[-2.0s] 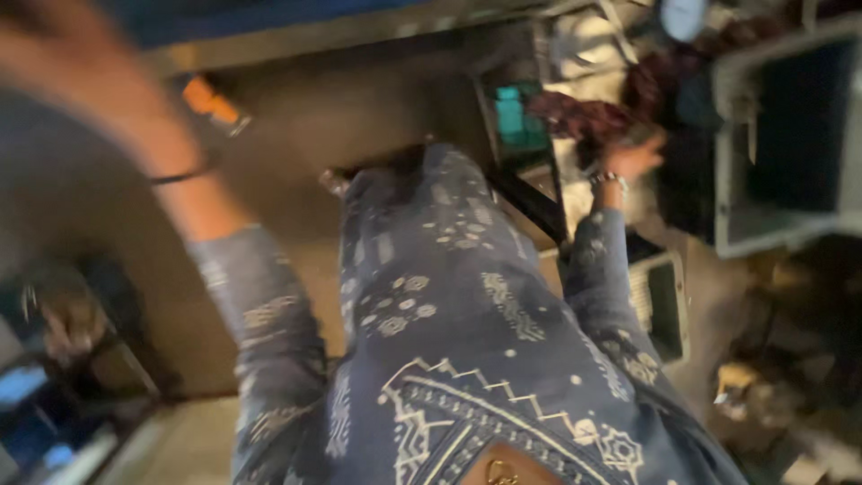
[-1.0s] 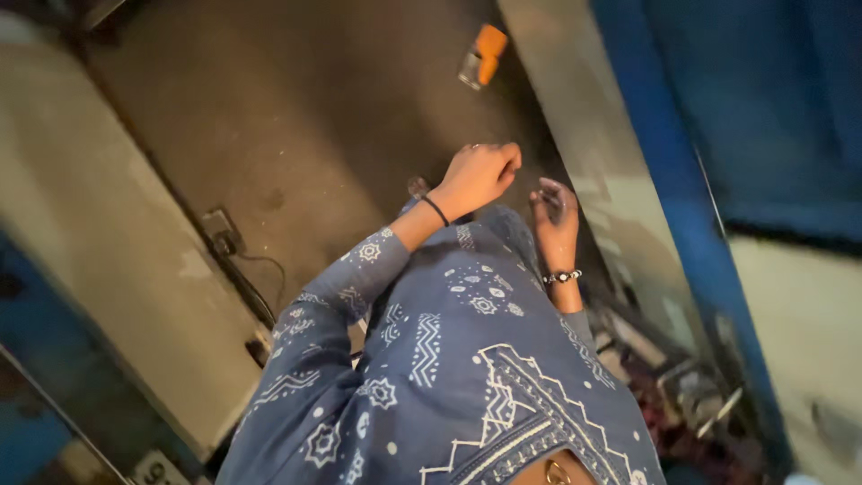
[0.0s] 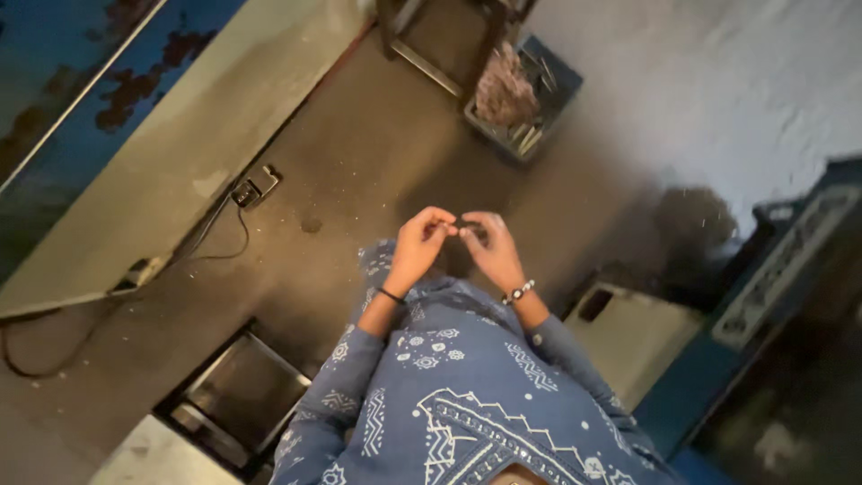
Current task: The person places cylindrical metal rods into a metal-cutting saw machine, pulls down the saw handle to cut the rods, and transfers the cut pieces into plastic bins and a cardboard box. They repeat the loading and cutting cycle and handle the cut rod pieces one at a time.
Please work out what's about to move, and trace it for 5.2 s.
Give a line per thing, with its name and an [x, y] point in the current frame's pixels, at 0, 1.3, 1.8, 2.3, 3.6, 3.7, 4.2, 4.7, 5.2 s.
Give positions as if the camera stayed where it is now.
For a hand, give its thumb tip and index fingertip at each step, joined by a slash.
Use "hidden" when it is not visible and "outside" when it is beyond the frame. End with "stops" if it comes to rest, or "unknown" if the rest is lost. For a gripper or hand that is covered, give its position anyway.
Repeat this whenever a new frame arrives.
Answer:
blue sliding machine door with chipped paint: [47, 61] [47, 61] hidden hidden outside outside outside outside outside
left hand: [443, 226]/[449, 220] outside unknown
right hand: [463, 232]/[466, 218] outside outside outside outside outside outside outside outside

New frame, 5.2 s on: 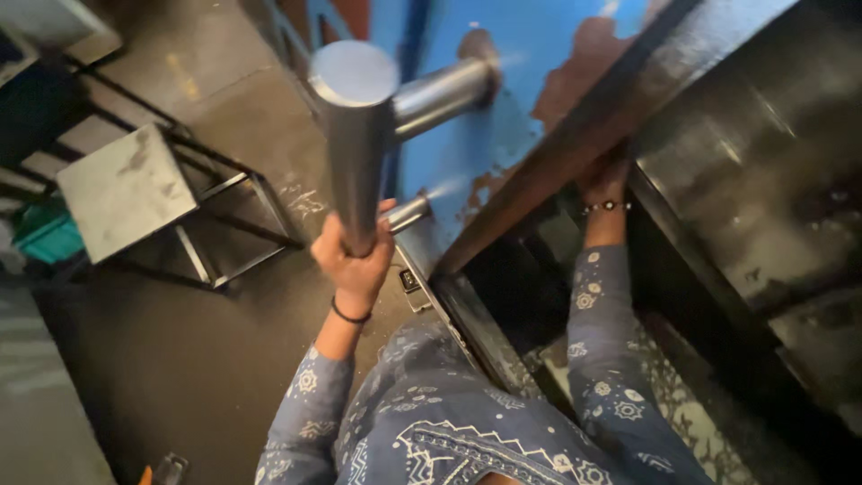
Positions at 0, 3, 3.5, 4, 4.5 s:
blue sliding machine door with chipped paint: [431, 94] [455, 271] outside stops
left hand: [387, 217]/[368, 209] [430, 231]/[412, 192] outside/[523, 476] outside outside
right hand: [634, 120]/[602, 118] outside outside outside outside

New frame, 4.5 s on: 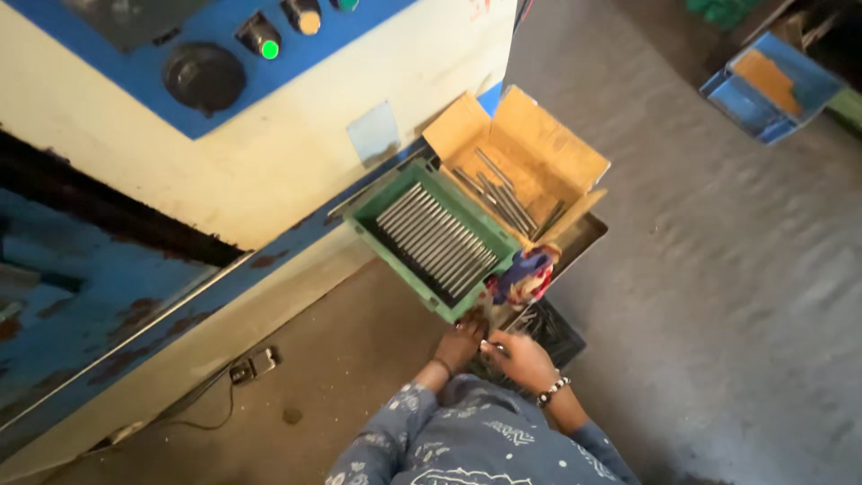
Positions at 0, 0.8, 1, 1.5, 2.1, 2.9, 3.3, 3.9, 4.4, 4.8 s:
metal rod: [497, 349] [482, 323] [463, 329] [458, 358] [446, 345] [472, 348] [476, 351] [496, 319] [473, 351] [483, 354]
small flat metal gauge: hidden [442, 345] [432, 353] [416, 344] [405, 330] [426, 332] [437, 333] [423, 342] [432, 336] [438, 341]
left hand: [485, 332]/[492, 311] [454, 341]/[453, 331] [425, 348]/[426, 343] [421, 343]/[416, 338] [411, 327]/[406, 308] [434, 333]/[433, 312] [443, 333]/[443, 313] [430, 340]/[428, 317] [436, 337]/[436, 313] [444, 341]/[442, 316]
right hand: [483, 348]/[491, 346] [467, 321]/[477, 333] [450, 325]/[460, 337] [428, 340]/[430, 353] [417, 322]/[417, 332] [442, 327]/[443, 337] [448, 330]/[450, 340] [475, 287]/[477, 305] [444, 321]/[444, 339] [453, 334]/[451, 346]

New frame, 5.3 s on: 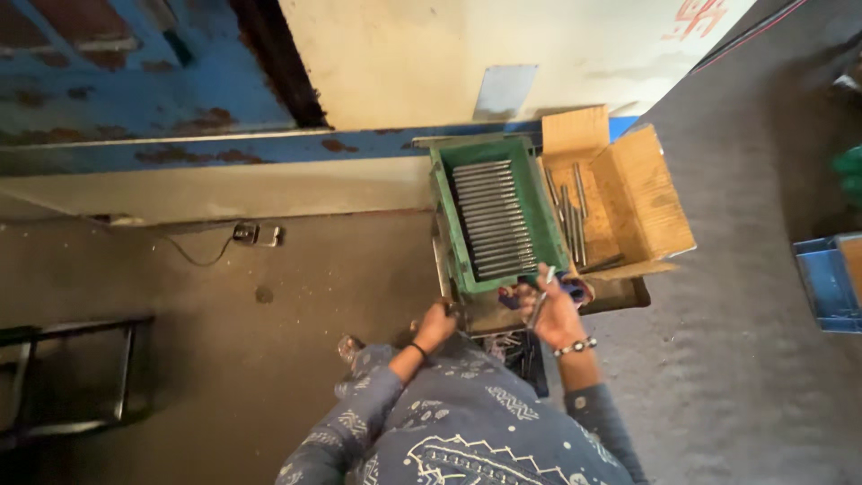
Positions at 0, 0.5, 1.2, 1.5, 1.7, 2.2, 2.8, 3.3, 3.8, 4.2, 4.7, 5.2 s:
metal rod: [540, 298] [482, 311] [362, 327] [305, 339] [259, 368] outside outside outside outside outside outside outside
left hand: [462, 305]/[457, 295] [492, 298]/[496, 300] [332, 324]/[338, 311] [272, 342]/[282, 330] [221, 372]/[226, 363] outside outside outside outside outside outside outside
right hand: [542, 280]/[541, 267] [480, 302]/[472, 283] [358, 326]/[353, 321] [300, 340]/[301, 333] [247, 362]/[249, 362] outside outside outside outside outside outside outside

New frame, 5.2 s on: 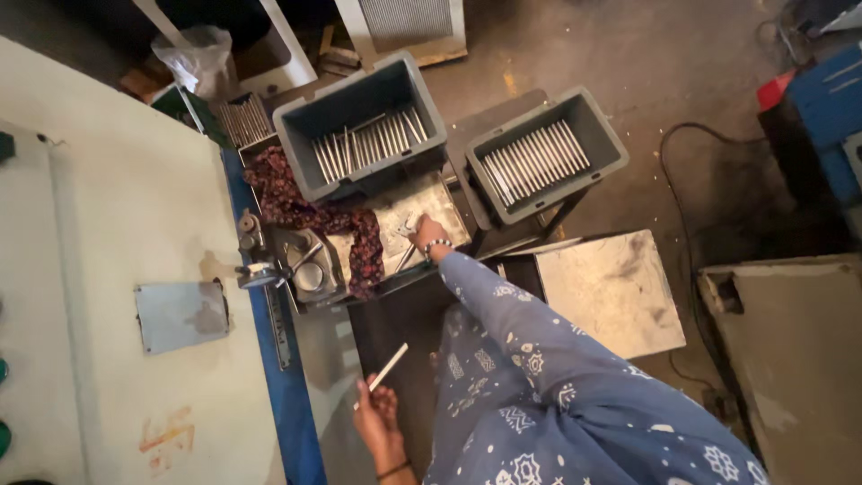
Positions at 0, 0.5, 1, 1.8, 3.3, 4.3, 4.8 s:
metal rod: [382, 375] [391, 335] [395, 345] [410, 321] [389, 483] outside [398, 479]
metal rod: [407, 255] [405, 252] [411, 251] [552, 192] [325, 261] [299, 259] [319, 266]
left hand: [356, 378]/[373, 370] [368, 340]/[383, 334] [373, 351]/[386, 345] [387, 325]/[400, 322] outside outside outside
right hand: [397, 230]/[413, 217] [415, 228]/[421, 213] [413, 232]/[404, 227] [553, 151]/[544, 161] [317, 270]/[307, 261] [297, 268]/[285, 257] [318, 271]/[307, 261]

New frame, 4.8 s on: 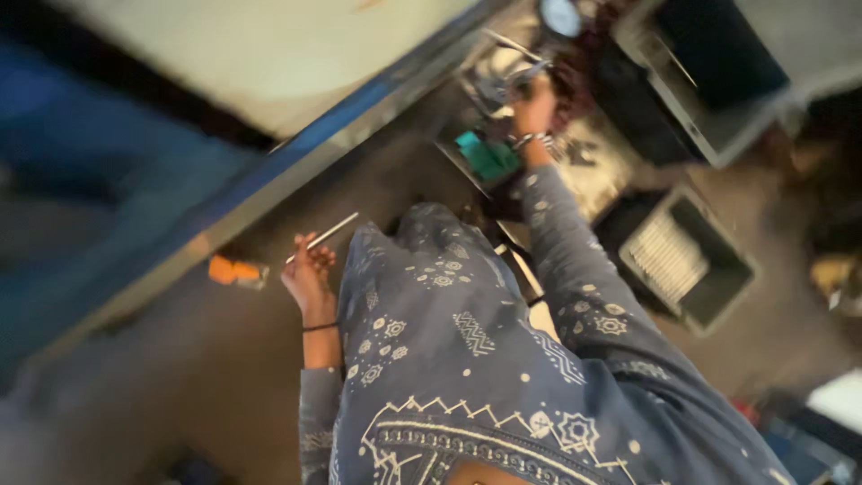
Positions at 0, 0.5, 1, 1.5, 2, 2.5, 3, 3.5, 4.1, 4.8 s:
metal rod: [323, 237] [429, 186] [501, 192] [509, 185] [430, 213] [433, 196] [358, 153] [143, 130] [150, 130] [6, 228]
metal rod: [528, 74] [671, 256] [656, 254] hidden hidden hidden hidden hidden hidden hidden
blue sliding machine door with grid windows: [81, 175] [81, 175] [81, 175] [81, 175] [81, 175] [81, 175] [81, 175] outside outside outside
left hand: [299, 237]/[313, 236] [414, 171]/[421, 179] [490, 175]/[492, 184] [502, 168]/[502, 174] [411, 205]/[425, 201] [371, 226]/[380, 218] [143, 212]/[139, 198] outside outside outside
right hand: [511, 74]/[520, 56] [658, 253]/[664, 249] [657, 242]/[662, 236] [613, 198]/[624, 183] [476, 206]/[465, 203] [470, 154]/[452, 158] [320, 92]/[300, 115] [70, 131]/outside [87, 148]/[43, 153] [4, 256]/outside

